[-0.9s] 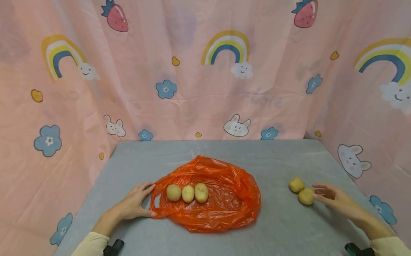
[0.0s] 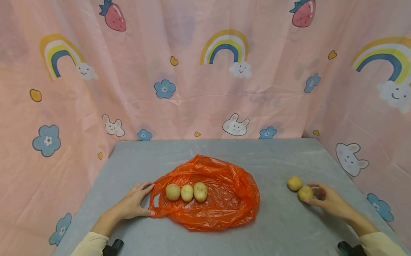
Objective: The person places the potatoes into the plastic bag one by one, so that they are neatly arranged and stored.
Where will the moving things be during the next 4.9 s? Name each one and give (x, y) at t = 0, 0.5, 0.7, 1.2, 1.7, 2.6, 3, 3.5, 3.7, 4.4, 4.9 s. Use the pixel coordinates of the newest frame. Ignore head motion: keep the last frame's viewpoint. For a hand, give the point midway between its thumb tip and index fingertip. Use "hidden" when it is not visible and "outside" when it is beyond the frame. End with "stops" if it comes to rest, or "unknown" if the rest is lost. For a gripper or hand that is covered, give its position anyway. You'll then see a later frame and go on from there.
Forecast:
yellow potato: (306, 194) (305, 194) (306, 194) (310, 189) (302, 187) (285, 186) (277, 185) (266, 184) (260, 188) (240, 190) (228, 189)
right hand: (310, 190) (309, 190) (310, 190) (312, 185) (305, 184) (288, 183) (280, 182) (269, 182) (264, 184) (243, 188) (232, 187)

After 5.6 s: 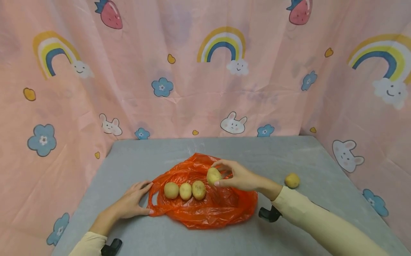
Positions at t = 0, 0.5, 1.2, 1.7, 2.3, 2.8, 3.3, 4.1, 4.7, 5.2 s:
yellow potato: (214, 177) (211, 182) (212, 188) stops
right hand: (218, 175) (216, 180) (217, 187) (217, 188) (217, 189) (216, 189) (216, 183) (232, 168) (259, 163) (277, 163)

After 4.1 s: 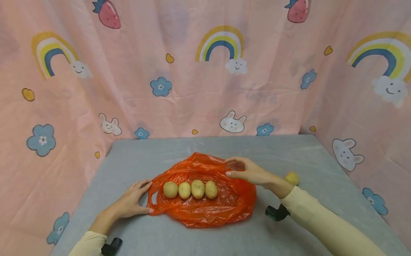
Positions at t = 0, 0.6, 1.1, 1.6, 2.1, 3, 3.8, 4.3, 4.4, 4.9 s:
yellow potato: (292, 178) (292, 178) (292, 178) (292, 178) (292, 178) (291, 180) (289, 177) (283, 170) (282, 170) (269, 168)
right hand: (231, 167) (258, 162) (276, 162) (288, 164) (296, 169) (294, 174) (288, 175) (283, 168) (281, 167) (270, 166)

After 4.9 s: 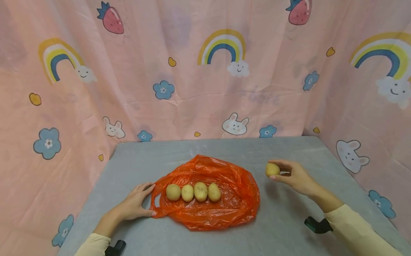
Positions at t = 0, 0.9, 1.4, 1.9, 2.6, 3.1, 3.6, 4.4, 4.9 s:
yellow potato: (272, 170) (241, 181) (233, 185) (231, 188) (228, 189) stops
right hand: (273, 168) (242, 179) (235, 184) (232, 187) (229, 188) stops

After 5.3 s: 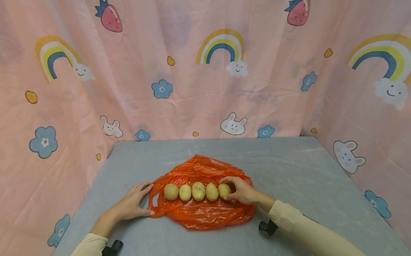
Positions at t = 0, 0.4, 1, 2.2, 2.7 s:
left hand: (162, 197) (161, 197) (160, 197) (160, 187) unknown
right hand: (226, 190) (226, 189) (228, 183) (238, 170) unknown

